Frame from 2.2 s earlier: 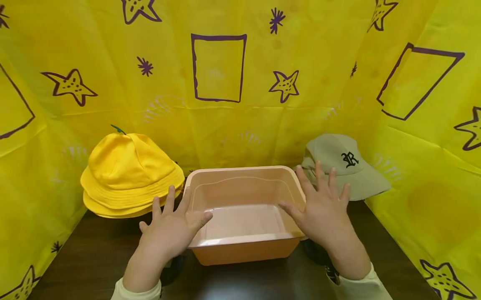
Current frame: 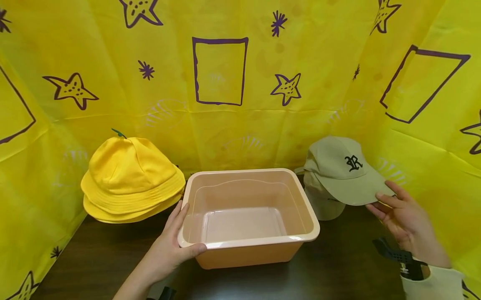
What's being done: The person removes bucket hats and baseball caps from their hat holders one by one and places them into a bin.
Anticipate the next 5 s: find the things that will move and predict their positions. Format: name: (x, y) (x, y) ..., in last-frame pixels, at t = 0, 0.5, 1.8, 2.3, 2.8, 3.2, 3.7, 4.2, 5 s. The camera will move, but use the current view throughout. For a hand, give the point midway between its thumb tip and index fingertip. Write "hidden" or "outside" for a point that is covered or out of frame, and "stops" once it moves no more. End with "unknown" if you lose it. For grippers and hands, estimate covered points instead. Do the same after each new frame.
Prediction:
pale green baseball cap with black gothic letter: (346, 168) (353, 161) (360, 141) (335, 140) (301, 151) (268, 166) (246, 199) (235, 211) (240, 217)
right hand: (381, 187) (389, 185) (408, 167) (390, 155) (352, 150) (318, 156) (280, 175) (261, 184) (265, 196)

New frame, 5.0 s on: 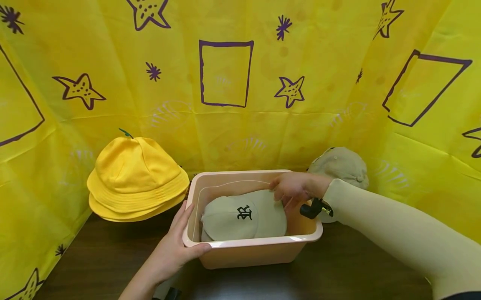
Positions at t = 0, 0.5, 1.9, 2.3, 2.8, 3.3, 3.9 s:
pale green baseball cap with black gothic letter: (243, 217) (244, 222) (219, 224) (219, 224) (218, 222) (218, 223) (247, 224)
right hand: (269, 197) (251, 193) (222, 247) (220, 247) (219, 247) (219, 247) (217, 233)

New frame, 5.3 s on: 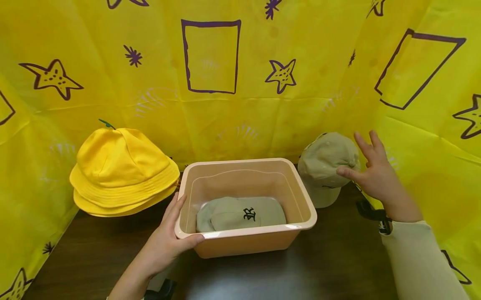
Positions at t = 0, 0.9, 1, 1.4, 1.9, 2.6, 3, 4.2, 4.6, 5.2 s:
khaki baseball cap with black word logo: (328, 166) (325, 166) (324, 166) (329, 166) (349, 162) (371, 147) (342, 137) (251, 185) (238, 193) (225, 206)
right hand: (348, 151) (341, 166) (342, 165) (353, 162) (377, 157) (411, 132) (380, 120) (267, 166) (254, 180) (234, 200)

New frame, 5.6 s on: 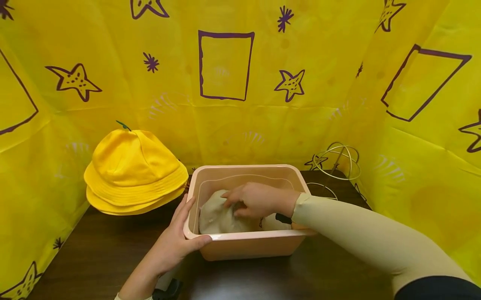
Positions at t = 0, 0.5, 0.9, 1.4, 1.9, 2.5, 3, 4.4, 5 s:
khaki baseball cap with black word logo: (222, 214) (223, 213) (222, 210) (226, 209) (227, 207) (225, 208) (257, 210) stops
right hand: (226, 213) (219, 234) (215, 240) (216, 241) (217, 241) (218, 242) (233, 207) (292, 204) (296, 203)

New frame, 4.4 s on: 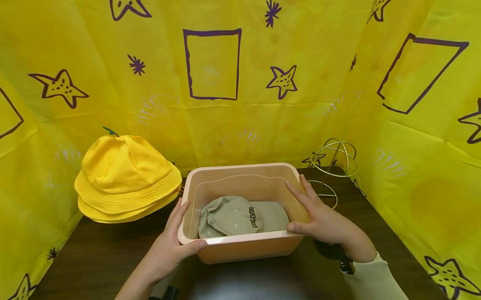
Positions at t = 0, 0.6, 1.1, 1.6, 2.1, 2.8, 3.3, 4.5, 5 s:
yellow bucket hat with green sprout: (127, 172) (127, 172) (127, 172) (127, 172) (127, 172) (127, 172) (133, 175) (112, 146) (114, 120)
left hand: (194, 221) (194, 221) (194, 220) (194, 220) (190, 218) (140, 170) (129, 155) (76, 116) (68, 85)

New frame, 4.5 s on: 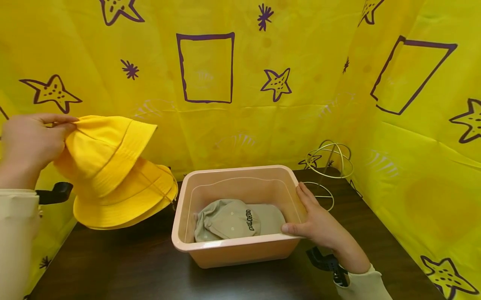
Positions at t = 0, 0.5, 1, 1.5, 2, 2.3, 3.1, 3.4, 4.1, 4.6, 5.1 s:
yellow bucket hat with green sprout: (105, 151) (106, 124) (112, 103) (144, 97) (210, 137) (235, 164) (239, 203) (250, 210) stops
left hand: (68, 121) (59, 89) (58, 68) (93, 68) (169, 108) (197, 137) (219, 183) (235, 206) (263, 220) (264, 226) (258, 231)

